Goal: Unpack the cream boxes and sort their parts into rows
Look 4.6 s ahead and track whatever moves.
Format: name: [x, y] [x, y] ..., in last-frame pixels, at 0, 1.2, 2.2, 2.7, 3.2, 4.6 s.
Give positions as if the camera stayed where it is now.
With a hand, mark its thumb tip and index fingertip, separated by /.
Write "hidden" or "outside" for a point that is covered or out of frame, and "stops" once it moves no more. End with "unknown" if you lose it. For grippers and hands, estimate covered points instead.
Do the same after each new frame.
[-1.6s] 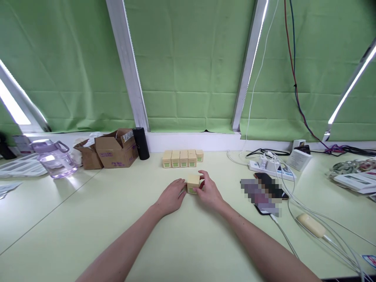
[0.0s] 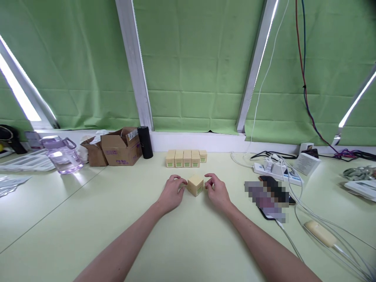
left hand: [182, 188]/[187, 186] [181, 190]/[188, 186] [195, 193]/[189, 182] [189, 186]/[192, 179] [191, 188]/[196, 183] [193, 192]/[194, 181]
right hand: [208, 184]/[205, 178] [207, 185]/[205, 176] [205, 189]/[203, 177] [201, 188]/[205, 172] [202, 188]/[204, 173] [207, 186]/[207, 175]

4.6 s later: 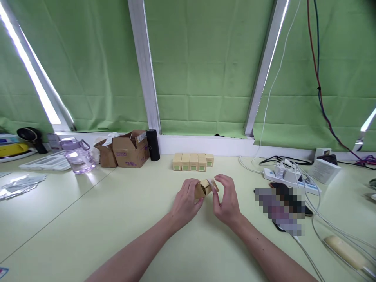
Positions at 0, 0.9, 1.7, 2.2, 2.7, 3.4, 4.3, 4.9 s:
small cream carton with green label: [203, 188] [202, 187] [202, 188] [203, 189] [201, 187] [193, 178] [192, 179] [198, 186]
green plastic jar base: hidden [204, 187] [204, 189] [205, 188] [207, 186] [216, 184] [211, 190] [214, 190]
left hand: [200, 197]/[201, 185] [199, 195]/[201, 176] [199, 197]/[203, 180] [198, 197]/[205, 181] [196, 194]/[202, 178] [192, 183]/[186, 169] [186, 176]/[189, 175] [192, 179]/[195, 177]
right hand: [215, 191]/[215, 179] [216, 188]/[208, 181] [208, 191]/[207, 191] [209, 188]/[210, 193] [214, 182]/[213, 186] [220, 178]/[221, 183] [213, 185]/[212, 182] [204, 190]/[203, 185]

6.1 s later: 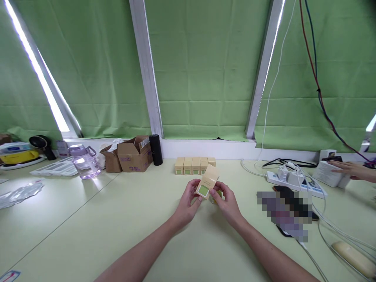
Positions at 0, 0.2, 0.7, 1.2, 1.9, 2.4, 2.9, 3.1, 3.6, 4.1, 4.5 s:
small cream carton with green label: [206, 184] [206, 184] [206, 184] [207, 183] [206, 183] [208, 185] [209, 187] [209, 187] [198, 182] [197, 182] [169, 174]
left hand: [203, 195]/[202, 183] [203, 195]/[202, 183] [203, 199]/[202, 183] [203, 194]/[201, 185] [201, 192]/[199, 184] [203, 194]/[200, 184] [204, 196]/[205, 186] [205, 193]/[205, 190] [189, 185]/[192, 185] [184, 184]/[190, 183] [166, 176]/[165, 179]
right hand: [211, 188]/[211, 185] [209, 191]/[210, 185] [210, 190]/[210, 184] [211, 187]/[211, 184] [210, 187]/[210, 186] [211, 187]/[210, 186] [210, 187]/[212, 184] [210, 187]/[212, 185] [220, 187]/[221, 183] [222, 188]/[222, 185] [220, 187]/[219, 186]

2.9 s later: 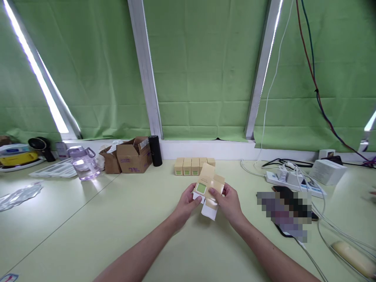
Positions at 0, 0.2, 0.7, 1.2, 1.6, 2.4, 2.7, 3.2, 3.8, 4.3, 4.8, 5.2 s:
small cream carton with green label: [208, 188] [208, 188] [197, 182] [196, 183] [169, 175] [162, 182] stops
green plastic jar base: [216, 195] [216, 195] [216, 195] [216, 195] [216, 195] [216, 195] [215, 194] [215, 191] [221, 182] [213, 183] [203, 190] [201, 191]
clear plastic jar cover: hidden hidden [215, 201] [215, 201] [215, 201] [215, 201] [216, 200] [215, 197] [222, 187] [217, 186] [209, 190] [207, 194]
left hand: [204, 197]/[204, 187] [205, 194]/[205, 191] [188, 186]/[191, 186] [183, 185]/[189, 183] [165, 177]/[164, 180] [157, 181]/[154, 186] [155, 177]/[149, 178] [184, 186]/[186, 182] [190, 194]/[195, 189] [193, 189]/[195, 187] [199, 192]/[199, 189] [198, 191]/[197, 190]
right hand: [209, 187]/[211, 185] [209, 188]/[211, 185] [219, 187]/[220, 184] [221, 188]/[221, 186] [219, 187]/[219, 187] [217, 187]/[217, 189] [216, 198]/[218, 189] [216, 199]/[216, 191] [228, 180]/[213, 182] [221, 184]/[216, 180] [207, 197]/[213, 180] [206, 197]/[210, 182]

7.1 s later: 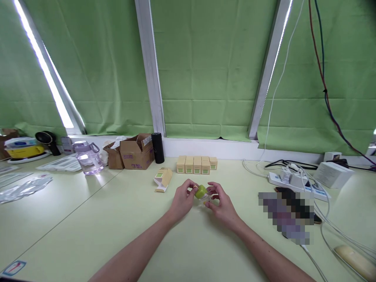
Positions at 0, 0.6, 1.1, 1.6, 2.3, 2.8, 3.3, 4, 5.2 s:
green plastic jar base: [200, 191] [191, 183] [191, 184] [191, 185] [199, 196] [207, 187] [211, 185] [204, 191] [203, 194]
clear plastic jar cover: [206, 198] [226, 184] [231, 184] stops
small white inner cream pot: hidden [195, 185] [195, 186] [195, 186] [203, 197] [212, 189] [211, 191] [209, 193] [207, 195]
left hand: [197, 187]/[197, 190] [189, 178]/[186, 183] [191, 179]/[187, 184] [191, 185]/[188, 187] [198, 195]/[195, 195] [196, 184]/[195, 193] [198, 186]/[194, 193] [204, 193]/[203, 187] [203, 197]/[207, 191]
right hand: [206, 203]/[208, 186] [227, 186]/[230, 175] [232, 188]/[234, 177] [230, 184]/[229, 174] [208, 200]/[200, 192] [210, 191]/[210, 185] [217, 184]/[215, 187] [209, 196]/[207, 190] [210, 198]/[204, 190]

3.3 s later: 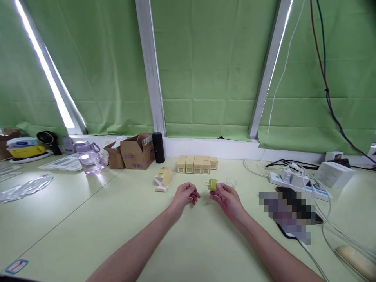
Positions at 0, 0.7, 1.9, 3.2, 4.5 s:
green plastic jar base: [212, 185] [205, 191] [203, 194] [203, 192] [198, 184]
small white inner cream pot: [211, 190] [209, 192] [207, 194] [209, 192] [221, 183]
left hand: [198, 186]/[194, 192] [205, 193]/[204, 187] [203, 196]/[208, 191] [207, 200]/[208, 188] [200, 187]/[197, 178]
right hand: [218, 184]/[215, 187] [210, 196]/[207, 190] [211, 198]/[205, 190] [210, 195]/[207, 190] [224, 180]/[220, 183]

